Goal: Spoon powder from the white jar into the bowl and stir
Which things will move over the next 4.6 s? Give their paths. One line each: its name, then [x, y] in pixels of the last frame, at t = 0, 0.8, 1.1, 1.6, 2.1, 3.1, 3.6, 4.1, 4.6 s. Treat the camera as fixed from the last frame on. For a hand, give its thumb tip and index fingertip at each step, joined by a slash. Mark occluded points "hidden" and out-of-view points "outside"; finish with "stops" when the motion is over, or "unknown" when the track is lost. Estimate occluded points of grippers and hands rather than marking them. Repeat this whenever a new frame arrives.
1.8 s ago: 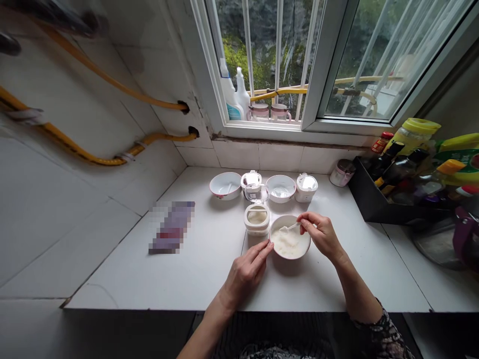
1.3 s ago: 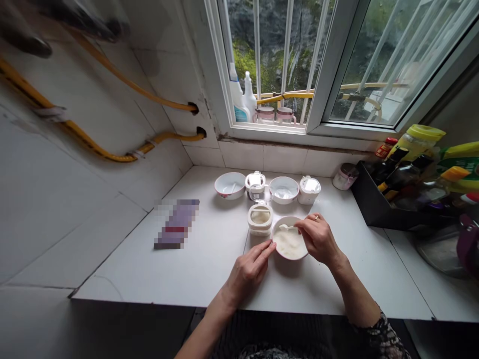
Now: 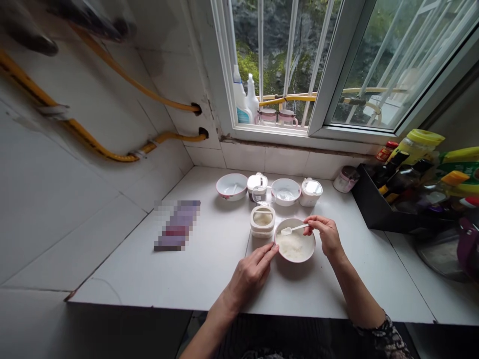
small white plastic spoon: [295, 228] [273, 215] [289, 220] [290, 230] [293, 227] [295, 226] [295, 229] [295, 228] [294, 221]
right hand: [309, 220]/[304, 224] [288, 219]/[280, 218] [302, 212]/[299, 215] [298, 221]/[295, 227] [305, 217]/[302, 221] [305, 215]/[302, 219] [303, 219]/[300, 223] [304, 218]/[301, 223] [307, 212]/[304, 215]

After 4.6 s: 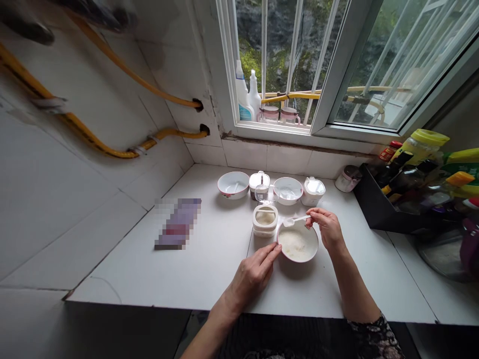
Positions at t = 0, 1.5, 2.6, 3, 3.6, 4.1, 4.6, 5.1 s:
small white plastic spoon: [297, 220] [297, 228] [281, 214] [299, 227] [296, 228] [295, 218] [274, 218] [297, 224]
right hand: [310, 211]/[307, 214] [309, 219]/[306, 222] [296, 216]/[293, 217] [310, 219]/[308, 223] [309, 219]/[308, 221] [309, 214]/[306, 214] [287, 222]/[282, 225] [310, 215]/[309, 217]

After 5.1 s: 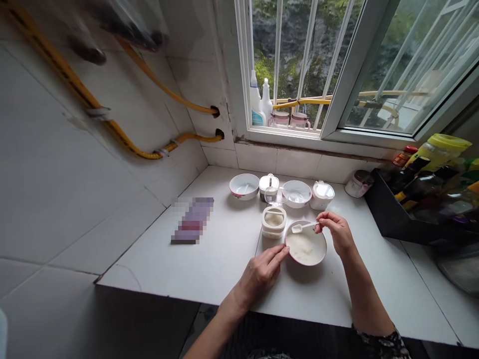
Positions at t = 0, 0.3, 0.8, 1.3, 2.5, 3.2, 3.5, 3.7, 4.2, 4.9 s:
small white plastic spoon: [305, 226] [305, 232] [303, 232] [299, 217] [303, 231] [305, 229] [299, 217] [286, 219] [295, 217] [306, 236]
right hand: [319, 219]/[317, 221] [315, 225]/[312, 228] [316, 225]/[314, 226] [314, 214]/[312, 215] [314, 227]/[311, 229] [319, 222]/[318, 224] [314, 215]/[313, 215] [298, 219]/[295, 222] [311, 215]/[309, 216] [315, 230]/[314, 232]

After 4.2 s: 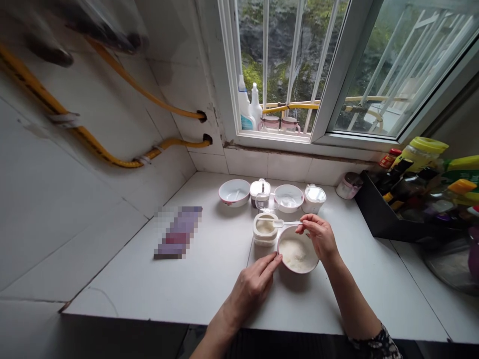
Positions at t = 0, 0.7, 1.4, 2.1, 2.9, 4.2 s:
small white plastic spoon: [287, 223] [299, 243] [301, 239] [300, 225] [282, 226] [297, 226]
right hand: [303, 220]/[302, 221] [308, 235]/[307, 237] [311, 232]/[309, 235] [313, 222]/[311, 223] [294, 228]/[292, 229] [311, 223]/[310, 224]

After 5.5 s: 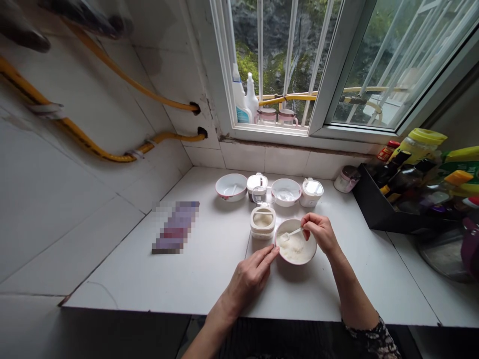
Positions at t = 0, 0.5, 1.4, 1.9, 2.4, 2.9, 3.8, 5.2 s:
small white plastic spoon: [293, 232] [295, 226] [286, 217] [290, 232] [296, 226] [274, 219] [290, 233] [277, 217]
right hand: [305, 226]/[302, 229] [310, 219]/[308, 221] [302, 218]/[300, 219] [302, 229]/[299, 233] [312, 221]/[309, 222] [286, 221]/[280, 224] [301, 230]/[298, 236] [291, 224]/[284, 225]

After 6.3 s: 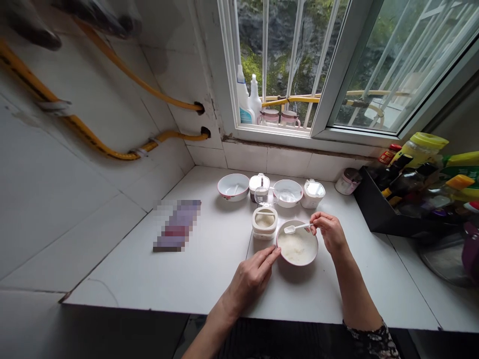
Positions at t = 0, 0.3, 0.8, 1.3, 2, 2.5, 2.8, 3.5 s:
small white plastic spoon: [298, 227] [286, 216] [284, 217] [292, 237] [296, 230] [285, 215] [278, 220] [296, 234]
right hand: [313, 221]/[311, 223] [300, 217]/[297, 218] [300, 222]/[295, 222] [304, 233]/[301, 238] [312, 223]/[308, 225] [300, 216]/[297, 217] [290, 226]/[283, 228] [306, 228]/[303, 232]

